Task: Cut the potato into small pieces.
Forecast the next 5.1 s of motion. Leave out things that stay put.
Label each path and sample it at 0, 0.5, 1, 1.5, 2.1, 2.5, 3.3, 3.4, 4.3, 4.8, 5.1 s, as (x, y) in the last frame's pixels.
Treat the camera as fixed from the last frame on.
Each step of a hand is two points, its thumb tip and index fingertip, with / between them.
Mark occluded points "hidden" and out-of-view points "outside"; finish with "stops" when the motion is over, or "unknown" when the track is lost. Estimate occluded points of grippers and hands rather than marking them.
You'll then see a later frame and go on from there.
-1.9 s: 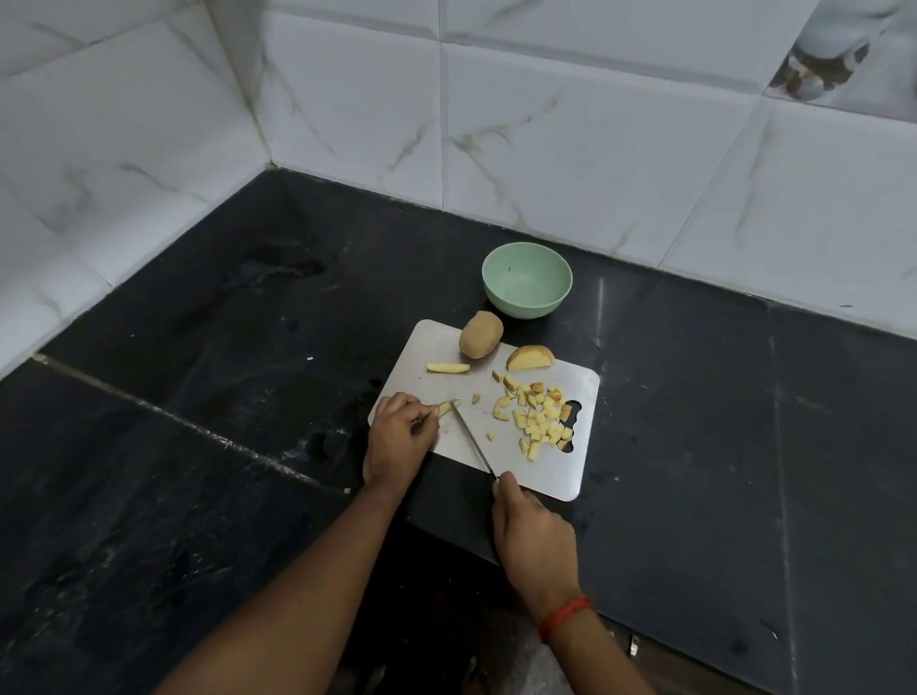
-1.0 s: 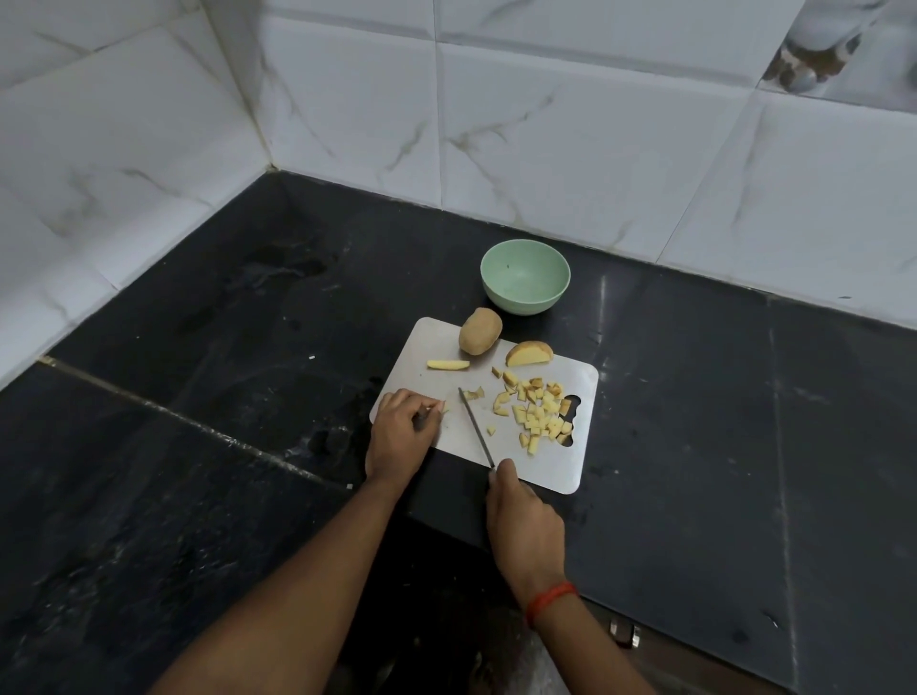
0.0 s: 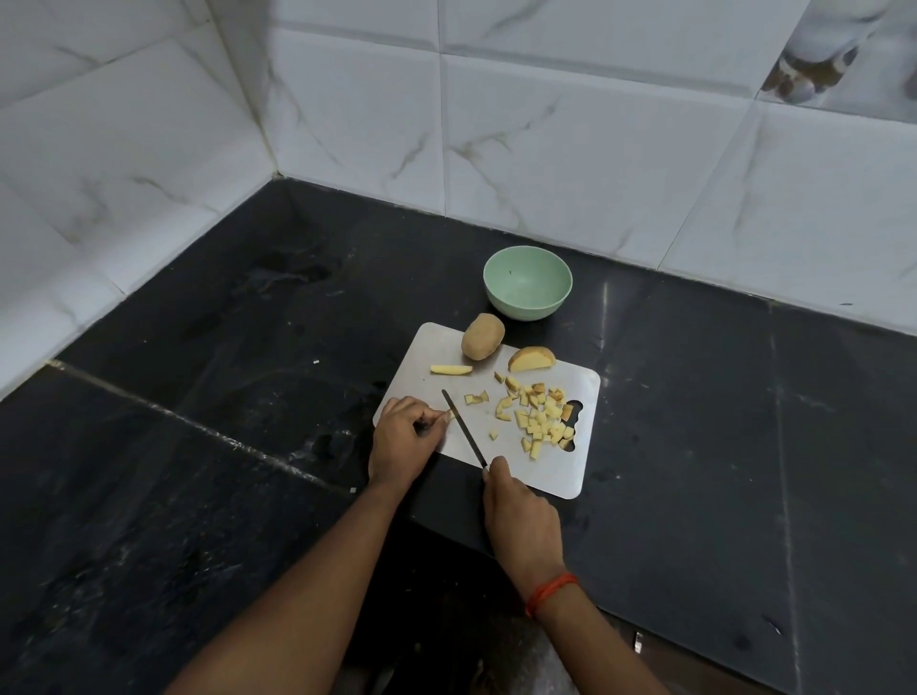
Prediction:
kitchen knife: (468, 434) (473, 446) (468, 429) (461, 426) (468, 436) (462, 429) (493, 424) (496, 415) (513, 412) stops
thin potato strip: (450, 370) (450, 370) (450, 370) (450, 370) (450, 370) (450, 370) (450, 370) (450, 370) (456, 369) (451, 394) (442, 385)
left hand: (447, 417)/(438, 429) (442, 414)/(430, 431) (436, 422)/(433, 429) (441, 420)/(431, 435) (441, 421)/(432, 433) (443, 418)/(434, 433) (442, 418)/(436, 428) (440, 419)/(438, 422) (450, 373)/(455, 363) (438, 395)/(446, 384) (428, 379)/(435, 369)
right hand: (485, 476)/(496, 485) (492, 509)/(498, 497) (484, 471)/(497, 483) (479, 462)/(492, 464) (488, 474)/(500, 480) (480, 470)/(494, 483) (511, 470)/(518, 483) (518, 457)/(524, 468) (533, 459)/(534, 465) stops

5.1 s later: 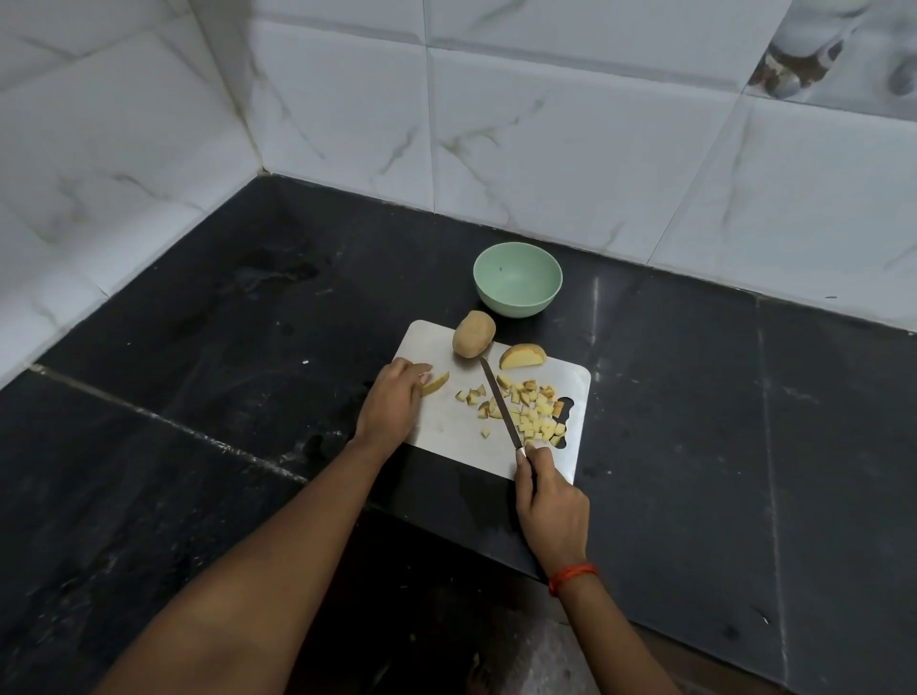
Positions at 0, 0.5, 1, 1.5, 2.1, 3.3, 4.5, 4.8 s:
kitchen knife: (504, 410) (482, 416) (452, 403) (456, 414) (456, 432) (459, 436) (452, 416) (477, 432)
thin potato strip: (433, 384) (444, 404) (438, 407) stops
left hand: (419, 378)/(426, 368) (437, 408)/(434, 403) (440, 407)/(438, 403) (441, 408)/(438, 403) (438, 406)/(433, 404) stops
right hand: (525, 457)/(526, 464) (502, 453)/(506, 461) (471, 449)/(478, 451) (473, 462)/(479, 468) (470, 500)/(479, 489) (476, 503)/(483, 492) (476, 493)/(479, 473) (489, 484)/(499, 492)

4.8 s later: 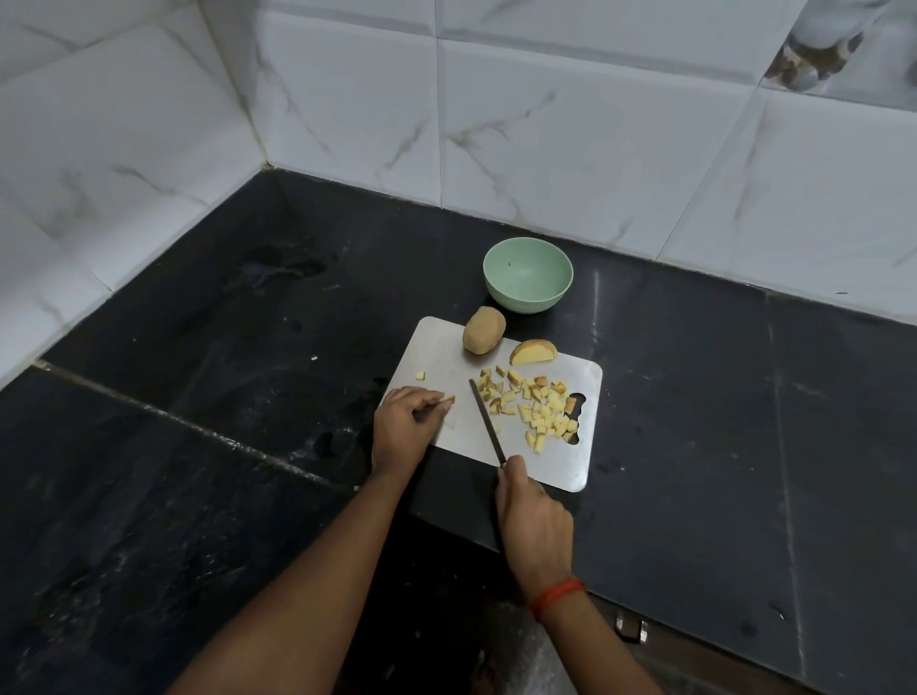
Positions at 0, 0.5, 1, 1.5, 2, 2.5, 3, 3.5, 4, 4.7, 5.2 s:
kitchen knife: (490, 428) (465, 417) (483, 429) (517, 407) (574, 385) (577, 384) (576, 381) (574, 384) (571, 382) (456, 396) (458, 405)
potato wedge: (533, 353) (533, 353) (533, 353) (533, 353) (533, 353) (533, 353) (537, 352) (487, 342) (447, 395) stops
left hand: (446, 406)/(441, 398) (445, 404)/(446, 397) (445, 404)/(444, 398) (435, 394)/(430, 370) (450, 392)/(459, 373) (515, 372)/(523, 349) (531, 355)/(534, 338) (488, 356)/(483, 334) (448, 415)/(445, 384) (446, 408)/(446, 401) (443, 404)/(443, 402)
right hand: (503, 481)/(513, 488) (480, 478)/(489, 467) (491, 482)/(503, 488) (529, 454)/(532, 458) (580, 431)/(582, 443) (583, 431)/(584, 445) (583, 430)/(584, 443) (581, 430)/(582, 443) (577, 434)/(579, 442) (466, 434)/(469, 435) (473, 458)/(472, 441)

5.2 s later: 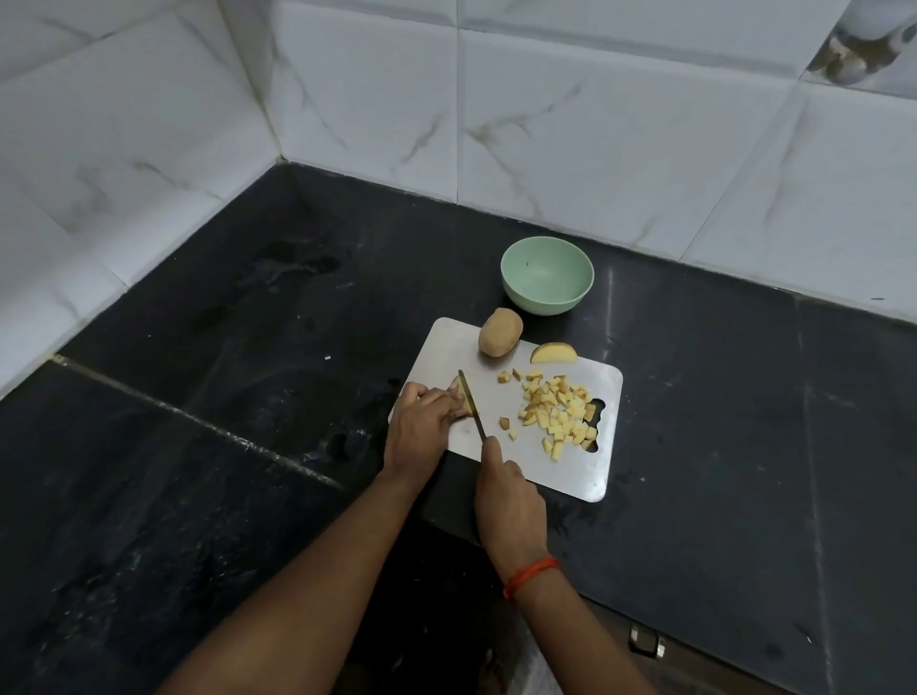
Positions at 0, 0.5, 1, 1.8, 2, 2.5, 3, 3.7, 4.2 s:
kitchen knife: (474, 410) (465, 387) (489, 443) (458, 386) (459, 389) (465, 402) (461, 391) (497, 422) (531, 397)
left hand: (458, 407)/(458, 406) (453, 401)/(455, 408) (450, 410)/(449, 396) (447, 409)/(450, 395) (445, 411)/(451, 397) (455, 413)/(458, 402) (451, 417)/(457, 412) (458, 412)/(451, 391) (480, 406)/(456, 369)
right hand: (489, 465)/(488, 447) (482, 442)/(479, 412) (500, 502)/(506, 509) (476, 439)/(472, 411) (477, 443)/(473, 414) (485, 459)/(480, 432) (479, 443)/(475, 415) (508, 471)/(515, 482) (547, 444)/(544, 450)

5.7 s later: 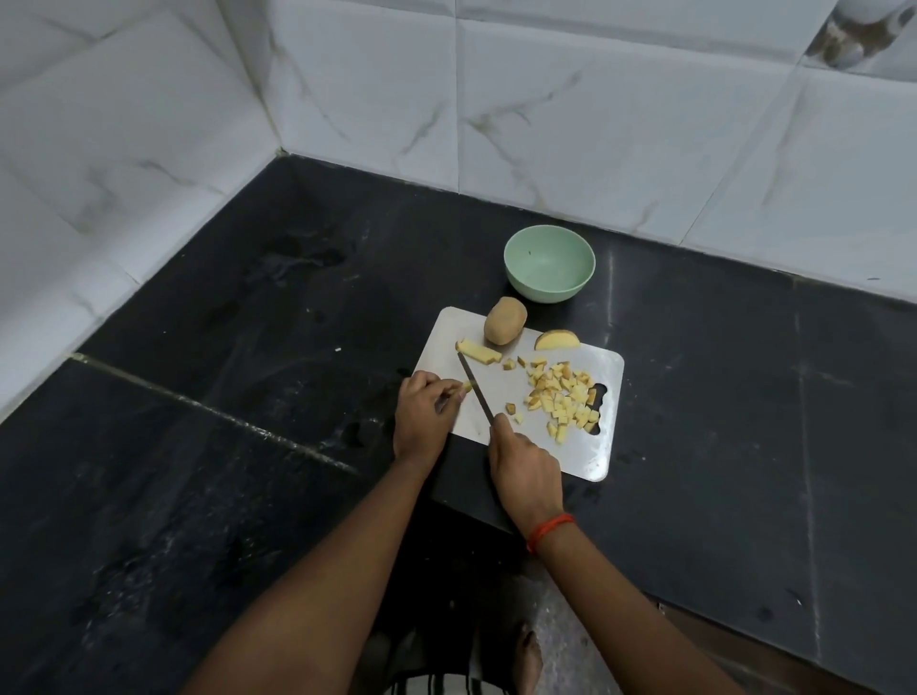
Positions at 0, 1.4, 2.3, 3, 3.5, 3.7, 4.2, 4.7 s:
kitchen knife: (477, 390) (474, 398) (561, 372) (559, 374) (555, 374) (550, 376) (482, 384) (497, 409)
thin potato strip: (474, 354) (474, 354) (474, 354) (485, 357) (476, 370) (471, 374) (460, 384) (457, 387)
left hand: (461, 390)/(456, 384) (462, 392)/(458, 389) (459, 388)/(456, 384) (480, 364)/(478, 352) (470, 374)/(468, 364) (463, 387)/(459, 373) (460, 392)/(455, 391) (458, 394)/(454, 390)
right hand: (500, 439)/(503, 437) (497, 459)/(503, 452) (570, 419)/(568, 426) (567, 419)/(570, 428) (565, 420)/(568, 426) (560, 421)/(562, 425) (497, 425)/(504, 434) (510, 471)/(518, 471)

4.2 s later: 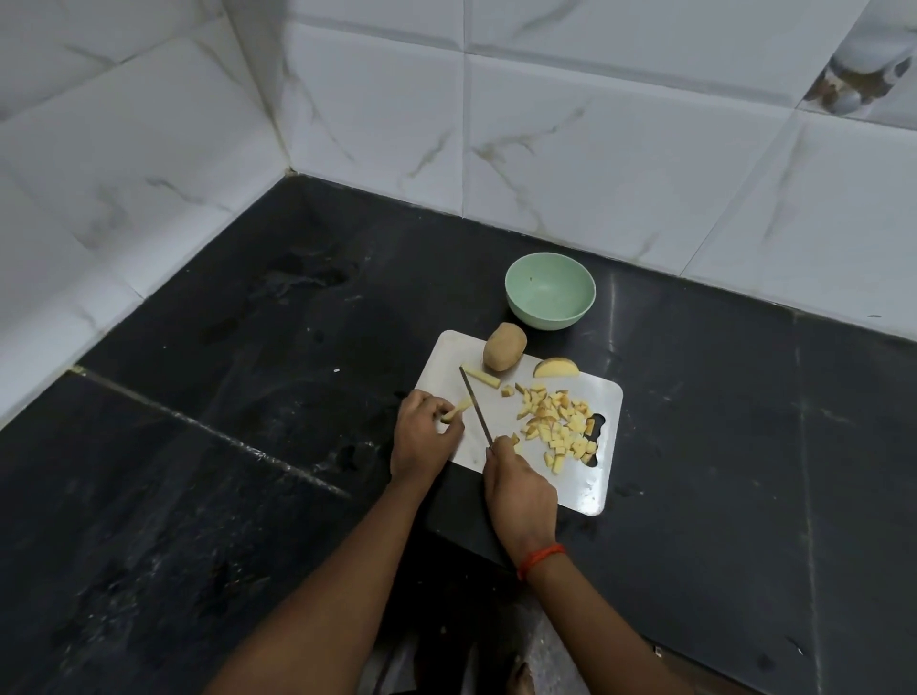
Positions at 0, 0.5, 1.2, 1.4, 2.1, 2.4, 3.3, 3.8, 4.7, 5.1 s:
kitchen knife: (479, 411) (493, 437) (484, 429) (477, 424) (488, 426) (476, 427) (480, 436) (479, 433) (576, 413) (568, 416)
left hand: (457, 418)/(452, 417) (455, 420)/(451, 416) (458, 419)/(452, 416) (462, 417)/(455, 415) (455, 425)/(453, 417) (462, 418)/(458, 410) (463, 419)/(458, 415) (464, 419)/(460, 414) (461, 411)/(464, 399) (508, 409)/(512, 391)
right hand: (493, 454)/(499, 464) (504, 501)/(513, 502) (494, 500)/(503, 493) (492, 482)/(496, 484) (494, 479)/(498, 482) (491, 484)/(497, 486) (497, 521)/(500, 489) (492, 505)/(500, 497) (580, 463)/(579, 475) (576, 462)/(577, 470)

